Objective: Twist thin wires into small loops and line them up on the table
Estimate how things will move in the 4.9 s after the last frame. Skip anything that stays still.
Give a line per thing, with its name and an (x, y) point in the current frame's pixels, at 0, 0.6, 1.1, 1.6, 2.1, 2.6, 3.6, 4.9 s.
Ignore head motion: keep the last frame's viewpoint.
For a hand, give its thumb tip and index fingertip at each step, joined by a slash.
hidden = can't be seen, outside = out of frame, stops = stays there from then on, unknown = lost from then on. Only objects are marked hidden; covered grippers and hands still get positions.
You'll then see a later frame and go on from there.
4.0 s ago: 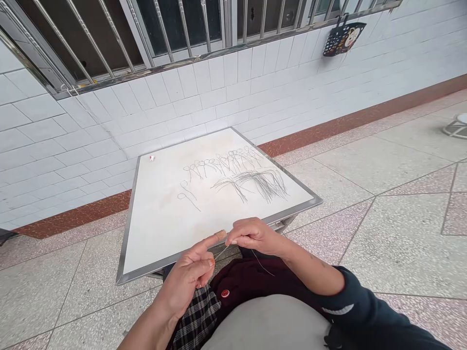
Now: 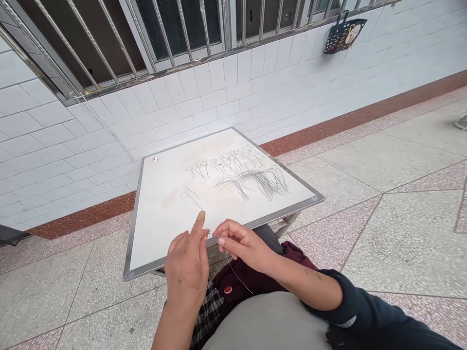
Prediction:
thin wire: (228, 255) (230, 254) (233, 252) (233, 250) (230, 254) (226, 253) (223, 252) (217, 241)
left hand: (204, 239)/(203, 214) (208, 238)/(204, 216) (213, 240)/(206, 220) (213, 238)/(206, 220) (211, 239)/(203, 219) (208, 238)/(200, 219) (202, 232)/(193, 215) (199, 234)/(188, 217)
right hand: (219, 241)/(216, 238) (219, 245)/(217, 245) (220, 244)/(224, 251) (217, 243)/(222, 249) (219, 248)/(219, 251) (217, 249)/(215, 252) (219, 251)/(216, 255) (222, 248)/(220, 249)

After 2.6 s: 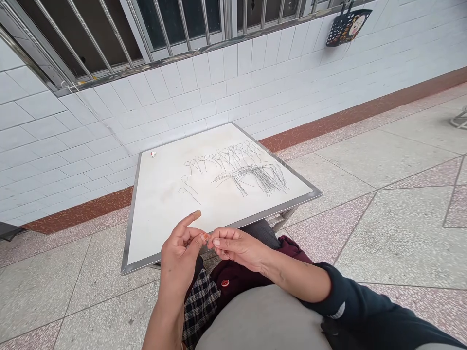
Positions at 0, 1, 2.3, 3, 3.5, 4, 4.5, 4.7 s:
thin wire: (223, 247) (221, 246) (214, 235) (218, 208) (228, 178) (228, 176) hidden hidden
left hand: (206, 232)/(198, 213) (200, 227)/(191, 209) (196, 229)/(186, 211) (186, 231)/(181, 218) (190, 234)/(187, 226) (180, 229)/(177, 226) stops
right hand: (215, 243)/(212, 246) (216, 245)/(213, 249) (220, 242)/(217, 243) (228, 220)/(228, 223) (232, 192)/(232, 194) (227, 182)/(228, 182) (223, 180)/(221, 182) (200, 197)/(201, 198)

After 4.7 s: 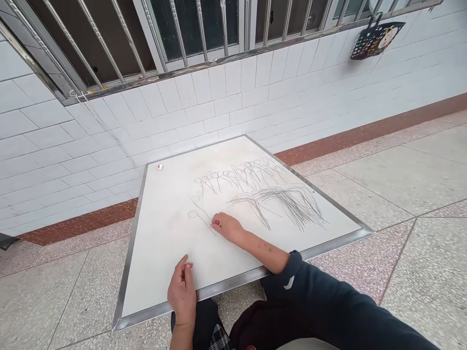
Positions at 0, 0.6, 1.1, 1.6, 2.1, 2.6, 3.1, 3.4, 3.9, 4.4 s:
thin wire: (202, 219) (192, 243) (215, 282) (230, 331) outside outside outside outside outside outside
left hand: (189, 266)/(186, 257) (188, 258)/(179, 250) (200, 277)/(192, 259) (218, 305)/(208, 279) (218, 331)/(207, 294) outside/(216, 299) outside/(224, 310) outside/(230, 322) outside/(218, 325) outside/(245, 301)
right hand: (214, 224)/(215, 225) (214, 255)/(212, 254) (212, 279)/(210, 271) (221, 302)/(219, 295) (229, 315)/(221, 298) (244, 311)/(228, 298) (258, 320)/(244, 318) (271, 334)/(255, 336) (267, 325)/(253, 332) (259, 349)/(246, 349)

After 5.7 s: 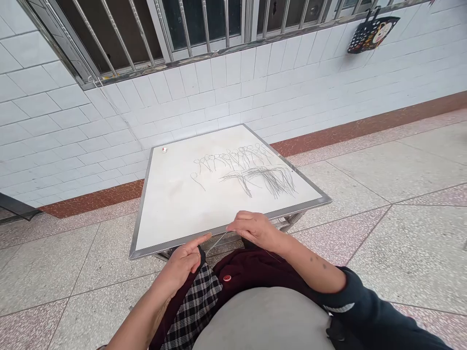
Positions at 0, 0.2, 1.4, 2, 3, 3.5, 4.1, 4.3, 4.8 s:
thin wire: (235, 229) (246, 219) (243, 245) (241, 248) (235, 242) (231, 240) (230, 238) (229, 237) (224, 234)
left hand: (197, 256)/(206, 236) (188, 245)/(190, 228) (212, 226)/(216, 207) (215, 224)/(212, 203) (208, 223)/(209, 202) (205, 222)/(204, 201) (203, 222)/(203, 202) (203, 223)/(204, 202) (196, 223)/(197, 203)
right hand: (237, 226)/(230, 229) (243, 215)/(236, 218) (226, 223)/(225, 224) (225, 225)/(224, 229) (222, 228)/(219, 230) (219, 229)/(219, 232) (220, 230)/(215, 230) (221, 231)/(214, 231) (223, 234)/(218, 235)

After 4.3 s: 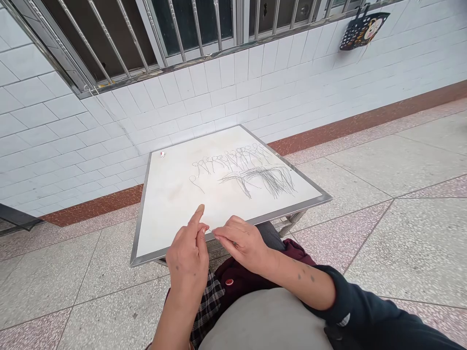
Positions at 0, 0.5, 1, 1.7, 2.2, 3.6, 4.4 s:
thin wire: (228, 242) (223, 239) (215, 237) (208, 240) (214, 222) hidden hidden
thin wire: (196, 185) (196, 185) (196, 185) (196, 185) (196, 185) (195, 184) (183, 220)
left hand: (201, 229)/(201, 208) (194, 229)/(194, 209) (186, 231)/(186, 208) (186, 232)/(185, 211) (191, 231)/(190, 211) (176, 229)/(173, 224) (174, 225)/(171, 219)
right hand: (220, 236)/(213, 237) (222, 239)/(217, 241) (211, 233)/(209, 231) (207, 239)/(205, 239) (221, 226)/(218, 229) (200, 187)/(202, 187) (195, 230)/(200, 233)

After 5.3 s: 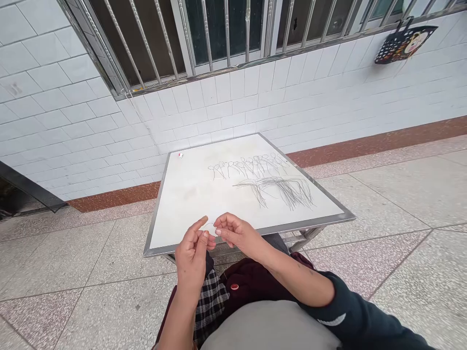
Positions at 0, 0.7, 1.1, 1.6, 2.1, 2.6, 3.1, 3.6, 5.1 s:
thin wire: (220, 239) (225, 246) (226, 245) (241, 243) (242, 232) (245, 245) (239, 250) (244, 224) (243, 242)
left hand: (208, 231)/(206, 219) (214, 238)/(205, 220) (213, 238)/(208, 219) (221, 246)/(217, 224) (216, 253)/(213, 231) (226, 244)/(223, 224) (224, 259)/(221, 238) (205, 258)/(200, 238) (214, 231)/(210, 210)
right hand: (215, 231)/(216, 228) (220, 232)/(217, 229) (221, 228)/(217, 227) (228, 232)/(224, 237) (237, 224)/(232, 230) (229, 236)/(224, 242) (229, 244)/(223, 252) (236, 221)/(232, 227) (223, 228)/(222, 229)

